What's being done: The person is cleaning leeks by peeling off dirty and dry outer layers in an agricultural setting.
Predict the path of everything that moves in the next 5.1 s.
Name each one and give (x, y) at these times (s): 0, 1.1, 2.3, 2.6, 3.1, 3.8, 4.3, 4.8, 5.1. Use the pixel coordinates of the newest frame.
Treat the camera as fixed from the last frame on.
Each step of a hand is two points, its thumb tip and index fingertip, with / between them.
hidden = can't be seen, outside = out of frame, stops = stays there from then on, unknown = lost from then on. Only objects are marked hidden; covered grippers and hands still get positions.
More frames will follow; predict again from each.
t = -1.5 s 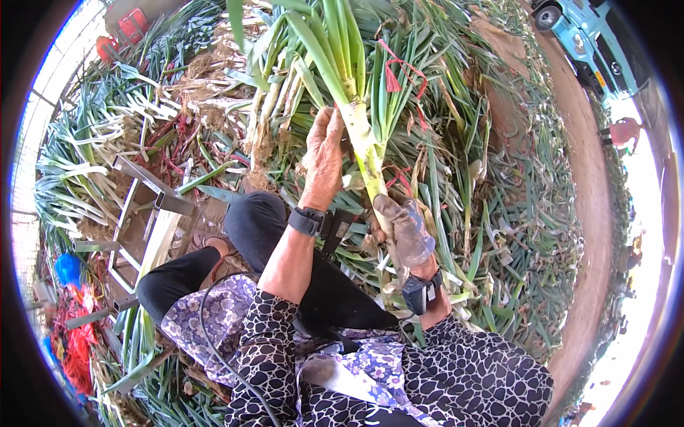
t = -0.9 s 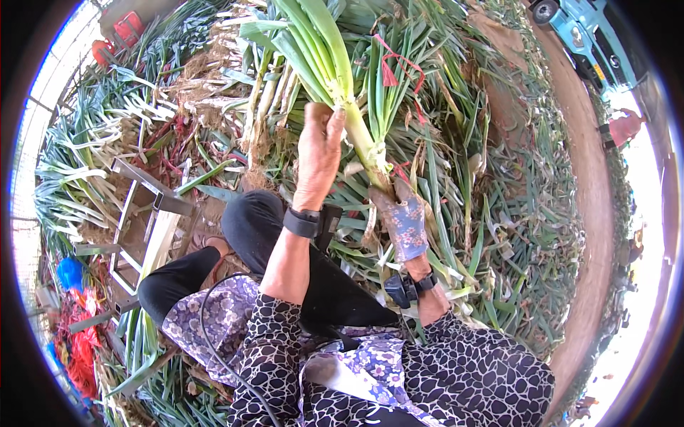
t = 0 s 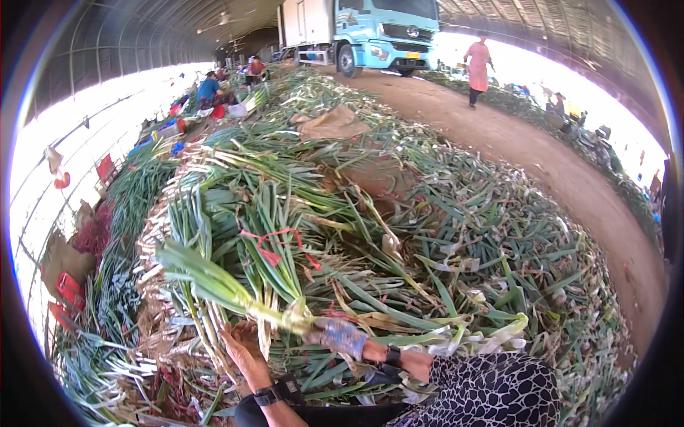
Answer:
large leek with green leaves and white stalk: (252, 306) (260, 326) (246, 343) (244, 346) (236, 351) (234, 362) (231, 360) (232, 362) (232, 335)
left hand: (223, 331)/(231, 320) (225, 323)/(241, 303) (228, 332)/(234, 325) (220, 340)/(231, 332) (202, 356)/(223, 322) (193, 358)/(213, 337) (195, 363)/(224, 352) (198, 356)/(223, 347) (204, 349)/(216, 326)
right hand: (306, 336)/(312, 334) (324, 348)/(323, 353) (280, 357)/(273, 339) (311, 354)/(313, 354) (318, 354)/(302, 339) (400, 364)/(391, 356) (293, 358)/(294, 356) (336, 356)/(328, 347) (307, 365)/(304, 348)

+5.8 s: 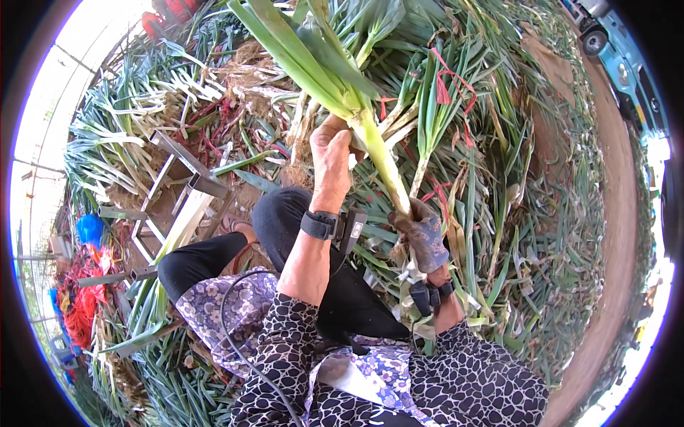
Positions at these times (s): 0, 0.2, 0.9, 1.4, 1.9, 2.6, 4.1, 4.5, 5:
large leek with green leaves and white stalk: (362, 121) (362, 112) (375, 104) (363, 111) (358, 121) (373, 103) (365, 149) (351, 151) (323, 151)
left hand: (350, 129)/(362, 117) (347, 119)/(359, 109) (366, 121)/(378, 128) (355, 120)/(363, 127) (364, 113)/(344, 111) (336, 112)/(352, 123) (350, 111)/(367, 113) (320, 107)/(353, 111) (261, 111)/(316, 108)
right hand: (393, 213)/(399, 201) (399, 214)/(389, 210) (407, 208)/(394, 211) (395, 215)/(389, 212) (384, 216)/(387, 212) (401, 203)/(407, 196) (400, 197)/(394, 207) (411, 199)/(413, 188) (414, 257)/(413, 258)

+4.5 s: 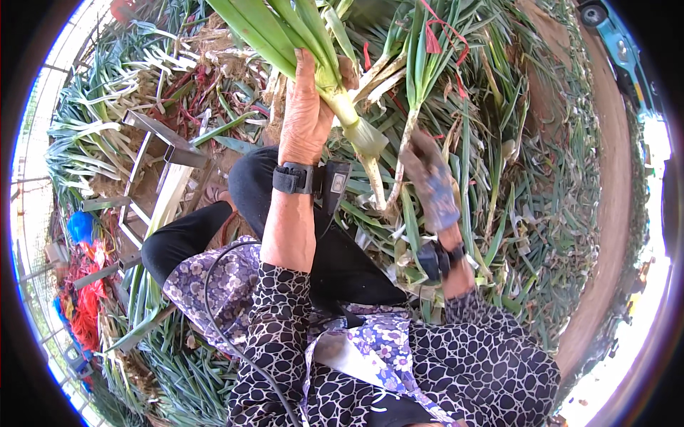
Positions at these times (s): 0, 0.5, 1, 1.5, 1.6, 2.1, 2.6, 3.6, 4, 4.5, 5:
large leek with green leaves and white stalk: (337, 98) (304, 99) (319, 102) (315, 112) (312, 115) (319, 111) (326, 113) (351, 73) (337, 83) (329, 92) (339, 85)
left hand: (297, 50)/(338, 54) (230, 62)/(293, 52) (225, 71)/(294, 58) (274, 52)/(305, 48) (271, 53)/(303, 49) (294, 48)/(327, 50) (289, 50)/(330, 54) (346, 70)/(352, 58) (303, 50)/(326, 55) (300, 45)/(328, 48) (345, 51)/(350, 60)
right hand: (408, 152)/(410, 140) (412, 215)/(411, 217) (397, 176)/(413, 141) (363, 117)/(357, 115) (383, 129)/(378, 131) (415, 183)/(424, 161) (399, 178)/(396, 173) (385, 162)/(405, 147) (378, 172)/(396, 156) (371, 175)/(381, 161) (363, 145)/(387, 99)

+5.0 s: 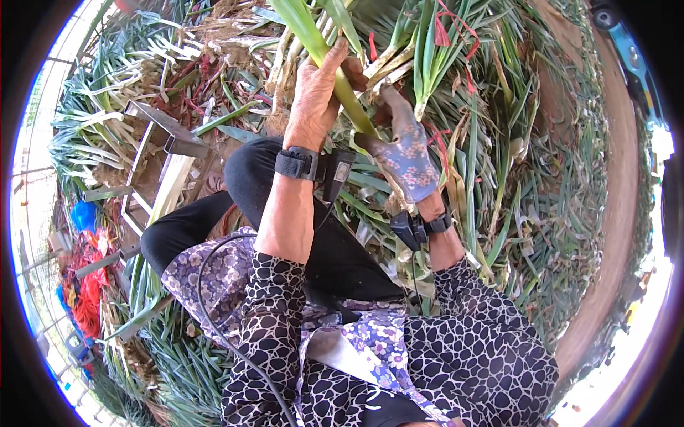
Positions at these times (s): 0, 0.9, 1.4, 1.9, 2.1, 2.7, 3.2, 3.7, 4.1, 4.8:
large leek with green leaves and white stalk: (336, 77) (310, 88) (291, 72) (278, 67) (276, 65) (280, 67) (314, 77) (269, 97) (280, 86) (287, 98)
left hand: (342, 42)/(347, 52) (288, 31)/(303, 39) (246, 46)/(297, 26) (221, 58)/(280, 33) (220, 58)/(280, 48) (245, 62)/(312, 50) (241, 63)/(318, 68) (190, 68)/(262, 64) (214, 57)/(281, 52) (207, 55)/(259, 51)
right hand: (360, 139)/(386, 92) (432, 269)/(431, 254) (404, 151)/(418, 127) (373, 106)/(368, 102) (386, 112)/(383, 97) (379, 96)/(376, 87) (356, 112)/(352, 105) (417, 192)/(421, 183) (378, 165)/(374, 162) (441, 256)/(438, 249)

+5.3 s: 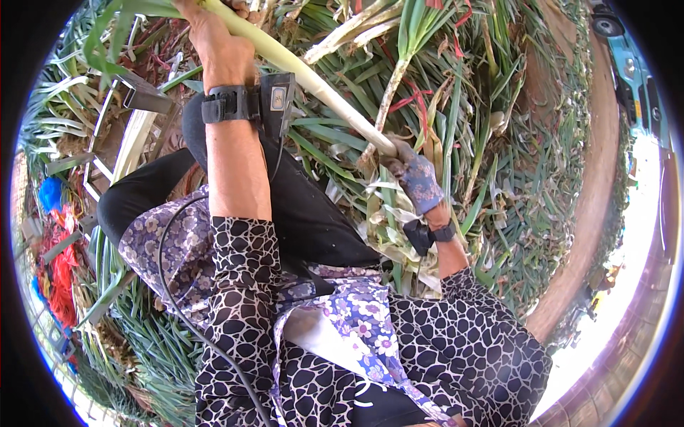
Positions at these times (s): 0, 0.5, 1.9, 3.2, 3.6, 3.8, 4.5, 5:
large leek with green leaves and white stalk: (248, 34) (234, 18) (208, 62) (103, 189) (94, 200) (91, 193) (128, 152) (137, 154)
left hand: outside outside (243, 26)/(249, 38) (90, 173)/(130, 189) (66, 191)/(101, 205) (64, 192)/(99, 201) (92, 139)/(129, 122) (89, 131)/(130, 114)
right hand: (386, 163)/(392, 140) (419, 214)/(428, 191) (328, 55)/(330, 27) (323, 176)/(313, 145) (383, 187)/(381, 182) (415, 181)/(419, 159) (378, 203)/(377, 195) (410, 196)/(406, 192)

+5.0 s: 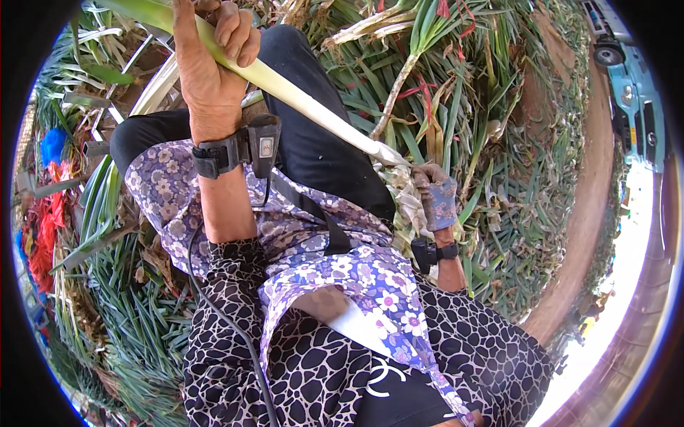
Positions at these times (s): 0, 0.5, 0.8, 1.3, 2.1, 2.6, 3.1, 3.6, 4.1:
large leek with green leaves and white stalk: (208, 41) (192, 45) (188, 44) (191, 43) (178, 59) (183, 60) (180, 64) (185, 66) (181, 71)
left hand: (179, 4)/(220, 6) (146, 26)/(194, 16) (133, 40)/(188, 25) (141, 24)/(201, 12) (129, 50)/(172, 31) (154, 39)/(164, 40) (149, 43)/(158, 49) (158, 38)/(142, 51) (152, 44)/(135, 65)
right hand: (418, 173)/(414, 170) (421, 168)/(428, 153) (383, 127)/(381, 113) (392, 132)/(393, 131) (386, 136)/(380, 129) (388, 131)/(398, 98) (362, 126)/(362, 107) (364, 131)/(362, 125) (424, 172)/(416, 161)

